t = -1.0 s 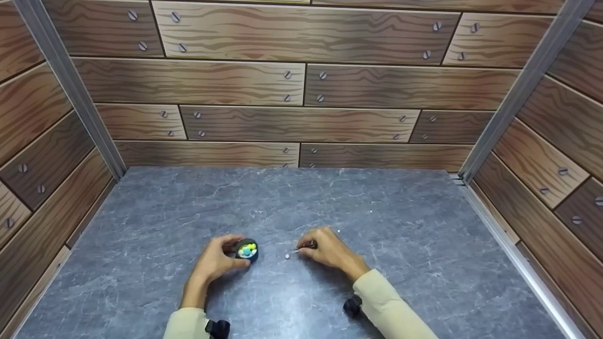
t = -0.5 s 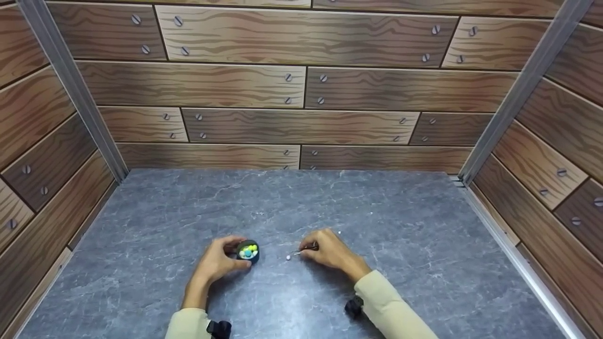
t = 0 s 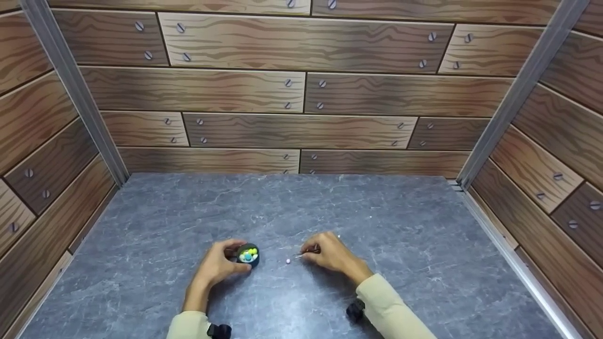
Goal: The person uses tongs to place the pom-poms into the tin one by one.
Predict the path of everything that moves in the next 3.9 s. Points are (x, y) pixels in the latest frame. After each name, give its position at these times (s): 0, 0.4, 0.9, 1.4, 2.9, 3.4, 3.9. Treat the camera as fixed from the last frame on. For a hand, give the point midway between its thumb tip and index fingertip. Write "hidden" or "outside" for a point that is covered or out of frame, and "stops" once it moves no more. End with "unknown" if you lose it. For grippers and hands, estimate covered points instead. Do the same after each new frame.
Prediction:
small metal tongs: (305, 252) (305, 252) (304, 252) (303, 253) (267, 247) (281, 236) (329, 230)
right hand: (310, 256) (310, 257) (308, 256) (307, 258) (272, 251) (287, 239) (332, 233)

